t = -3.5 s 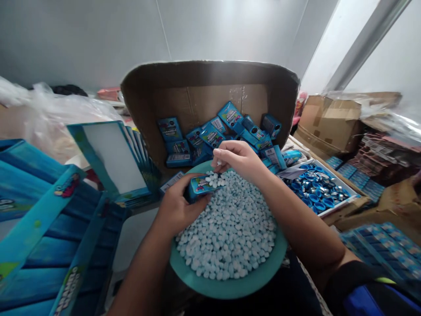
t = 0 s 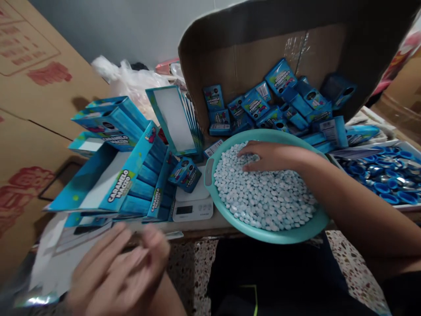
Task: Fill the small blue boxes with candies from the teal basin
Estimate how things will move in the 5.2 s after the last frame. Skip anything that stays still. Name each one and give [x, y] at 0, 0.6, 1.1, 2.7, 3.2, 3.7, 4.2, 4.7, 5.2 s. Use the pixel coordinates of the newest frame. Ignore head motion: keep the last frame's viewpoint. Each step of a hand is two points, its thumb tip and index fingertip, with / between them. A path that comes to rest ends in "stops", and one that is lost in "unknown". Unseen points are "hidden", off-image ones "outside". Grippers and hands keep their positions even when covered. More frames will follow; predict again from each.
small blue candy box: [333, 133] [333, 133] [333, 133] [333, 133] [324, 122] [303, 114] [227, 140] [231, 142] [249, 158]
right hand: [242, 168]/[237, 158] [245, 181]/[243, 171] [247, 172]/[248, 172] [296, 120]/[284, 117] [316, 128]/[327, 112] [323, 126]/[314, 88] [257, 189]/[258, 157] [257, 198]/[256, 166] [262, 183]/[256, 165]

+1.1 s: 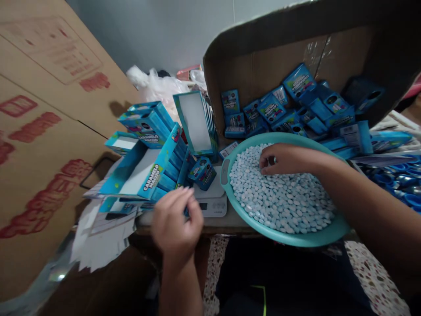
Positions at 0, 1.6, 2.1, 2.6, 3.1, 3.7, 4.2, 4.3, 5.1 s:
small blue candy box: [357, 138] [357, 138] [347, 124] [326, 115] [246, 139] [249, 142] [267, 157] [271, 158] [257, 123]
right hand: [262, 171]/[262, 172] [315, 122]/[302, 119] [336, 130]/[350, 115] [346, 128]/[338, 90] [271, 188]/[273, 158] [272, 198]/[270, 167] [277, 184]/[271, 165] [278, 183]/[272, 166] [271, 168]/[265, 156]

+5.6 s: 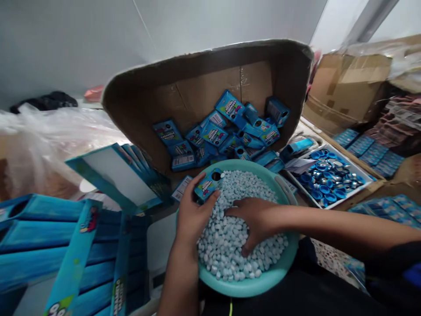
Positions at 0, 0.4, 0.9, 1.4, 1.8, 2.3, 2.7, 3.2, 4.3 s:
small blue candy box: [209, 185] [207, 189] [214, 193] [224, 198] [225, 197] [223, 197] [218, 198] [220, 197] [215, 192]
handful of pale blue candies: hidden [236, 220] [246, 181] [246, 168] [242, 172] [237, 176] [233, 182] hidden hidden
left hand: [220, 189]/[207, 174] [211, 188]/[201, 180] [222, 199]/[214, 184] [232, 205]/[227, 187] [232, 204]/[229, 184] [233, 203]/[228, 184] [231, 204]/[223, 185] [228, 201]/[223, 184] [224, 200]/[217, 181]
right hand: [246, 260]/[223, 215] [240, 236]/[230, 223] [228, 202]/[231, 190] [233, 166]/[241, 161] [230, 167]/[236, 166] [221, 177]/[228, 179] [243, 168]/[224, 188] [219, 188]/[218, 185] [230, 178]/[215, 161]

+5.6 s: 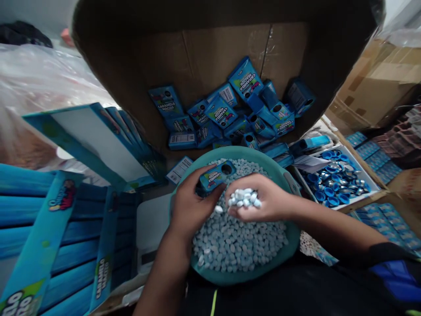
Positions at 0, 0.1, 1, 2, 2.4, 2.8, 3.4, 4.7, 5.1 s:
small blue candy box: [216, 176] [218, 180] [231, 194] [220, 186] [220, 186] [223, 183] [195, 173] [148, 228] [148, 228]
handful of pale blue candies: [244, 198] [252, 179] [256, 171] [242, 174] hidden hidden hidden hidden hidden
left hand: [223, 184]/[215, 166] [228, 188]/[220, 169] [233, 199]/[231, 178] [230, 193]/[226, 174] [229, 192]/[224, 173] [229, 194]/[223, 173] [206, 177]/[186, 161] [145, 270]/[123, 285] [160, 309]/outside
right hand: [230, 215]/[230, 211] [229, 197]/[233, 192] [255, 158]/[252, 165] [271, 159]/[247, 185] [257, 164]/[254, 194] [266, 175]/[217, 169] [216, 215]/[220, 191] [226, 216]/[218, 199] [231, 196]/[229, 197]

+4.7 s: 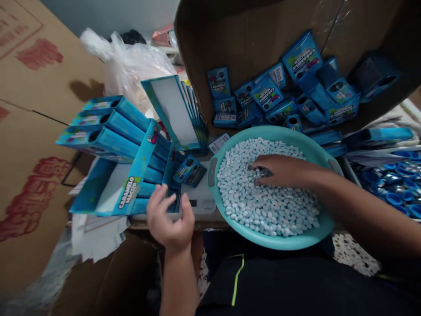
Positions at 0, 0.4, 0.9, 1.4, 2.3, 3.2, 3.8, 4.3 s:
small metal tool: hidden hidden hidden [224, 223] [185, 220] [189, 226] [187, 223] [186, 226]
left hand: [187, 199]/[175, 199] [190, 236]/[186, 241] [249, 252]/[249, 260] [234, 216]/[233, 209] [190, 213]/[188, 211] [194, 215]/[194, 214] [193, 212]/[191, 213] [193, 217]/[189, 217]
right hand: [254, 183]/[248, 170] [261, 168]/[259, 171] [267, 160]/[263, 161] [258, 165]/[258, 165] [191, 166]/[192, 170] [192, 168]/[192, 173] [192, 169]/[186, 171] [236, 189]/[228, 176]

